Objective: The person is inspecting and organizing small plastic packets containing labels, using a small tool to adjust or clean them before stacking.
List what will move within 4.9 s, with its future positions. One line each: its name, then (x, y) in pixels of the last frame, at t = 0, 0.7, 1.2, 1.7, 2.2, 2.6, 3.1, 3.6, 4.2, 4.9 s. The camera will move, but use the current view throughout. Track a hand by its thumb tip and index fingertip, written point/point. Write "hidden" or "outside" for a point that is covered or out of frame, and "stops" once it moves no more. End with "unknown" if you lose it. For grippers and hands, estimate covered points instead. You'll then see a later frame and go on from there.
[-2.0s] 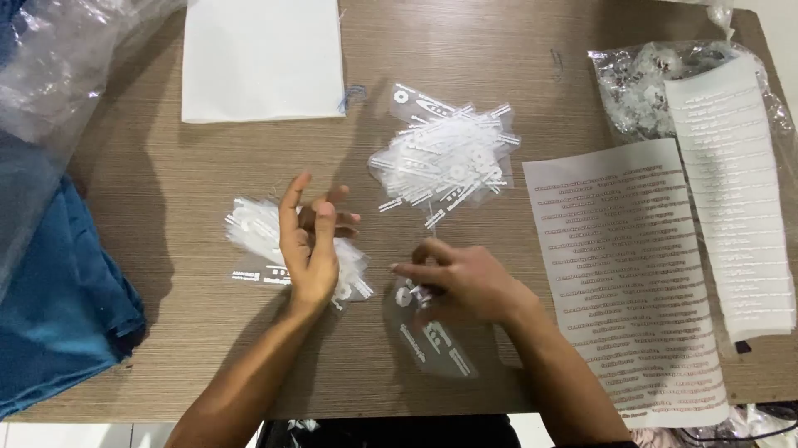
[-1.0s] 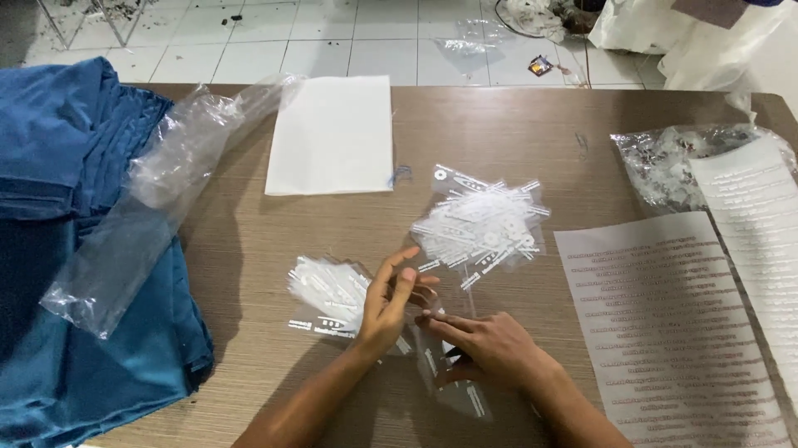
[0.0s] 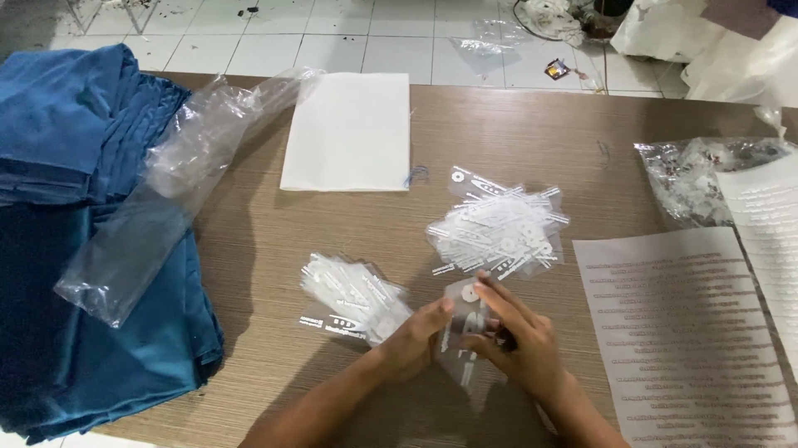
blue-handled thread snips: (503, 336) (521, 316) (517, 318) (524, 313) (521, 313) (514, 319) (525, 322) (589, 302) (584, 311) (553, 333)
clear printed plastic label: (465, 331) (463, 329) (462, 335) (463, 343) (462, 329) (462, 332) (468, 337) (538, 349) (511, 324) (463, 336)
clear printed plastic label: hidden hidden hidden hidden (456, 370) (455, 359) (454, 347) (454, 348) (454, 406) (454, 406)
left hand: (451, 299)/(484, 317) (468, 317)/(479, 293) (454, 302)/(487, 303) (453, 309)/(490, 319) (477, 347)/(491, 319) (479, 356)/(487, 321) (480, 370)/(488, 310) (476, 349)/(484, 306) (490, 377)/(478, 289) (463, 347)/(487, 328)
right hand: (462, 340)/(481, 288) (482, 304)/(487, 276) (483, 306)/(487, 280) (478, 312)/(485, 302) (488, 304)/(490, 294) (475, 325)/(493, 308) (494, 323)/(494, 294) (574, 313)/(566, 315) (565, 309)/(557, 309) (530, 337)/(501, 292)

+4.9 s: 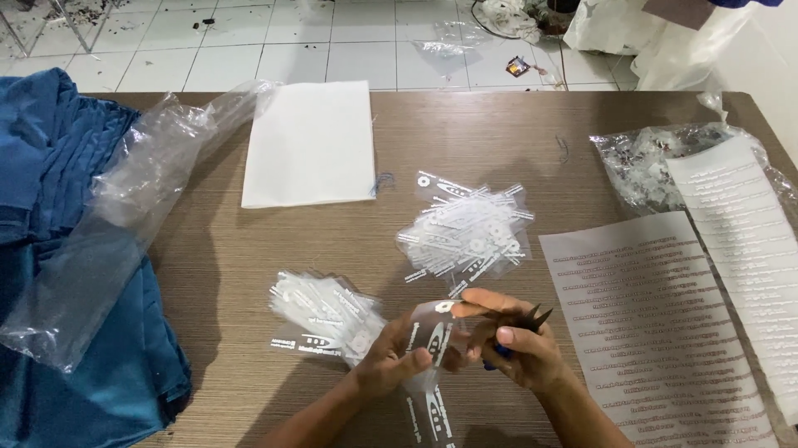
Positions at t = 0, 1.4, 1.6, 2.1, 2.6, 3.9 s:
blue-handled thread snips: (519, 329) (503, 310) (500, 312) (497, 300) (469, 309) (464, 313)
clear printed plastic label: (433, 341) (437, 336) (435, 345) (423, 341) (421, 345) (419, 352)
left hand: (431, 353)/(456, 330) (445, 343)/(461, 323) (446, 347)/(459, 329) (442, 327)/(445, 313) (439, 326)/(440, 316) (440, 325)/(440, 322)
right hand: (498, 335)/(467, 293) (469, 304)/(464, 305) (465, 310)/(464, 316) (474, 300)/(471, 286) (471, 300)/(480, 333) (462, 310)/(479, 338)

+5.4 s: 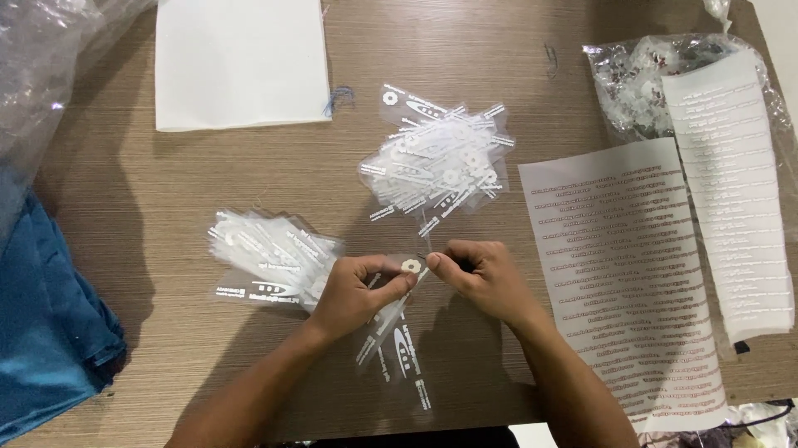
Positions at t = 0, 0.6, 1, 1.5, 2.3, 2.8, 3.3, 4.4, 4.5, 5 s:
blue-handled thread snips: (436, 259) (455, 243) (473, 246) (514, 218) (423, 273) (418, 282) (418, 283) (482, 233) (487, 230) (513, 208)
clear printed plastic label: (390, 307) (391, 308) (405, 282) (433, 237) (369, 214) (385, 223) (382, 222) (422, 239) (425, 237) (449, 189)
left hand: (414, 279)/(414, 276) (415, 277)/(415, 272) (415, 276)/(418, 269) (405, 265)/(415, 257) (396, 248)/(387, 240) (408, 268)/(397, 251) (407, 266)/(398, 251) (418, 288)/(416, 273) (418, 288)/(416, 271) (383, 249)/(368, 205)
right hand: (429, 257)/(444, 282) (451, 232)/(451, 260) (437, 239)/(438, 244) (483, 209)/(479, 211) (426, 267)/(446, 299) (422, 279)/(448, 305) (424, 281)/(443, 302) (449, 238)/(445, 236) (455, 235)/(451, 234) (469, 202)/(479, 207)

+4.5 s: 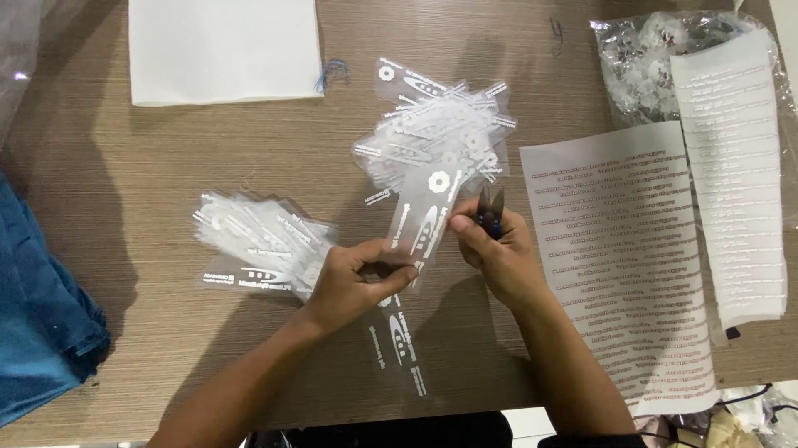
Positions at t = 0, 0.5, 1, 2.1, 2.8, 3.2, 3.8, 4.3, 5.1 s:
blue-handled thread snips: (489, 215) (517, 192) (408, 303) (461, 246) (411, 322) (416, 300) (422, 271) (419, 248) (395, 370)
clear printed plastic label: (425, 223) (451, 171) (440, 145) hidden hidden hidden hidden hidden hidden
clear printed plastic label: (397, 340) (397, 340) (394, 341) (409, 242) (345, 187) (341, 191) (345, 194) stops
left hand: (416, 275)/(415, 257) (380, 234)/(364, 188) (344, 218)/(323, 178) (408, 277)/(405, 243) (347, 203)/(349, 207) (346, 204)/(347, 210) (343, 209)/(346, 216) (345, 213)/(349, 218) (348, 213)/(350, 211)
right hand: (456, 220)/(451, 219) (471, 185)/(481, 191) (386, 320)/(377, 282) (421, 242)/(426, 212) (406, 303)/(392, 280) (394, 278)/(377, 253) (432, 271)/(410, 245) (412, 261)/(407, 216) (388, 347)/(375, 327)

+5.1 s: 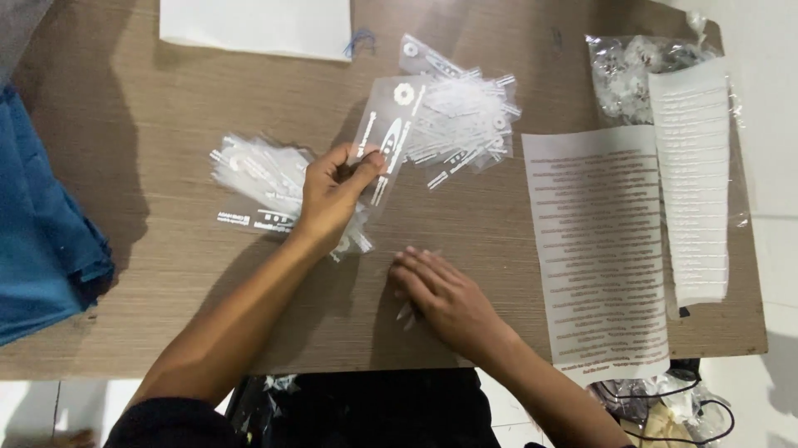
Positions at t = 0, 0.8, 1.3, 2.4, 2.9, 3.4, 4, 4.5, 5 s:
blue-handled thread snips: (409, 312) (368, 422) (375, 442) (480, 248) (467, 236) (458, 235) stops
clear printed plastic label: (388, 137) (393, 142) (403, 150) (420, 274) (403, 260) (401, 262) stops
left hand: (386, 156)/(386, 157) (384, 165)/(385, 155) (389, 170)/(390, 164) (434, 238)/(439, 220) (429, 231)/(433, 224) (427, 233)/(430, 229) stops
right hand: (403, 291)/(392, 272) (377, 399)/(353, 357) (375, 419)/(364, 376) (433, 247)/(440, 251) (476, 231)/(467, 259) (466, 233)/(469, 270) (465, 232)/(473, 270) (464, 235)/(473, 271) (458, 232)/(466, 268)

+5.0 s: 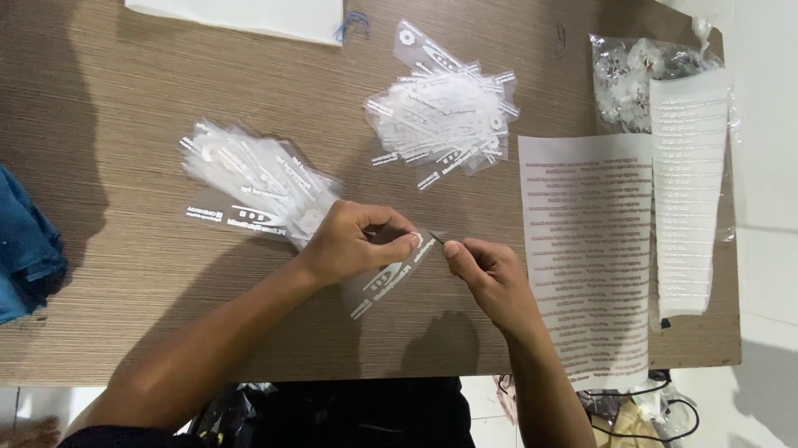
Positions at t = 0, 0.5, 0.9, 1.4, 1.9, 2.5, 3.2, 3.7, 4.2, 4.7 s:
blue-handled thread snips: (441, 243) (436, 244) (437, 241) (486, 226) (449, 235) (427, 259) (424, 263) (425, 263) (424, 264) (439, 257)
clear printed plastic label: (382, 273) (384, 277) (381, 276) (422, 241) (391, 172) (396, 175) (400, 182) (404, 185) (405, 186) (401, 181)
left hand: (412, 244)/(418, 238) (414, 248)/(421, 241) (416, 245)/(421, 239) (420, 251)/(423, 236) (399, 205)/(400, 194) (398, 214)/(401, 193) (401, 215)/(404, 198) (402, 218)/(407, 204) (404, 219)/(410, 211) (400, 219)/(402, 202)
right hand: (447, 241)/(454, 279) (442, 242)/(452, 277) (446, 240)/(455, 277) (442, 219)/(443, 228) (455, 231)/(455, 264) (432, 256)/(447, 283) (429, 259)/(444, 280) (426, 260)/(441, 279) (425, 263)/(442, 283) (445, 255)/(459, 281)

